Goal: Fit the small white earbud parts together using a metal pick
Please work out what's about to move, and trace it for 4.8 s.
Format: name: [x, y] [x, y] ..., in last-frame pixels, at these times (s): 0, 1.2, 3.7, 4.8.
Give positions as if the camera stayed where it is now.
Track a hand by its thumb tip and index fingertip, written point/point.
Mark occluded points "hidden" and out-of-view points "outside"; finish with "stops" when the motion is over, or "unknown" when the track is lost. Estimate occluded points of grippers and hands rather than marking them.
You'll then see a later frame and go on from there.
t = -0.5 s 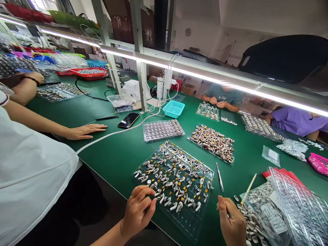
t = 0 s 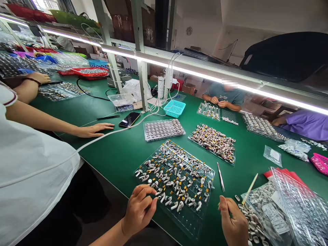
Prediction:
right hand: [221, 201]/[220, 212] [222, 201]/[220, 210] outside/[239, 242] outside/[245, 243]

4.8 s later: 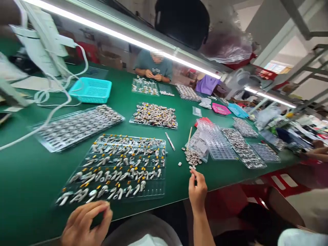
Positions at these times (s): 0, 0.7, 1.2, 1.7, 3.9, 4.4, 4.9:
large clear tray of white earbud parts with yellow tape: [120, 168] [127, 170] [119, 181] [33, 213] outside outside outside
left hand: [109, 208]/[107, 210] [68, 178]/[70, 169] [9, 209]/[32, 192] unknown
right hand: [194, 176]/[191, 170] [167, 177]/[168, 167] unknown

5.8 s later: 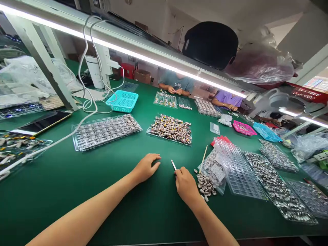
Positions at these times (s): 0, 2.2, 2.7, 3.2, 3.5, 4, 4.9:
metal tweezers: [175, 167] [194, 160] stops

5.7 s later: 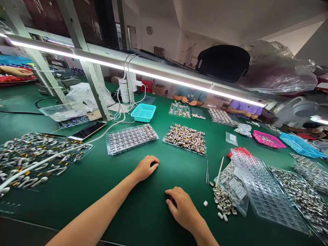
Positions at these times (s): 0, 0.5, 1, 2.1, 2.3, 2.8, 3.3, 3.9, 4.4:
clear tray of round earbud shells in rows: [132, 139] [132, 139] [132, 139] [132, 139] [134, 138] [128, 148] [111, 166] stops
left hand: [158, 164]/[159, 165] [158, 164]/[159, 165] [158, 163]/[159, 165] [132, 126]/[132, 123] [131, 128]/[131, 126] [121, 140]/[121, 139] unknown
right hand: [170, 201]/[165, 195] [170, 201]/[165, 195] [190, 157]/[191, 150] [164, 156]/[161, 151] [143, 151]/[144, 145] [142, 149]/[143, 147] [128, 159]/[129, 162] [184, 152]/[186, 149] [180, 156]/[181, 154]

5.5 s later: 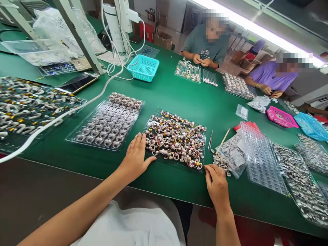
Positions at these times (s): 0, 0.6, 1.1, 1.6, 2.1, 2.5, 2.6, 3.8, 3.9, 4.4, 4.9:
white clip earbud with wires: hidden [187, 158] [183, 160] [230, 188] [237, 189] stops
white clip earbud with wires: hidden hidden hidden hidden hidden [193, 164] [192, 163] [172, 170] [170, 170] [166, 182] [166, 173]
left hand: [154, 155]/[145, 135] [163, 160]/[169, 151] [174, 165]/[179, 156] [173, 171]/[179, 165] [164, 194]/[172, 197] [169, 179]/[174, 179] [169, 180]/[173, 180] [170, 180]/[172, 172] [170, 178]/[171, 172] [166, 183]/[170, 180] [167, 175]/[172, 171]
right hand: [208, 171]/[204, 166] [189, 158]/[186, 155] [186, 164]/[186, 160] [233, 190]/[233, 186] [235, 191]/[239, 184] [195, 167]/[193, 164] [194, 166]/[193, 167] [177, 172]/[179, 168] [176, 173]/[177, 168] [170, 179]/[169, 170] [172, 179]/[172, 172]

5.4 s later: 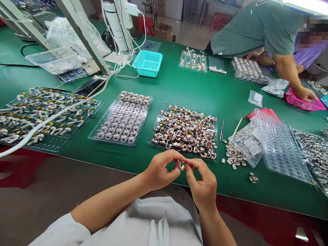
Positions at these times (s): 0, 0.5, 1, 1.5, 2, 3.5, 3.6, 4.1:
left hand: [179, 165]/[186, 162] [181, 165]/[189, 161] [182, 160]/[187, 156] [187, 161]/[186, 158] [184, 162]/[187, 160] [190, 166]/[190, 163] [191, 167]/[190, 164] [192, 164]/[190, 165]

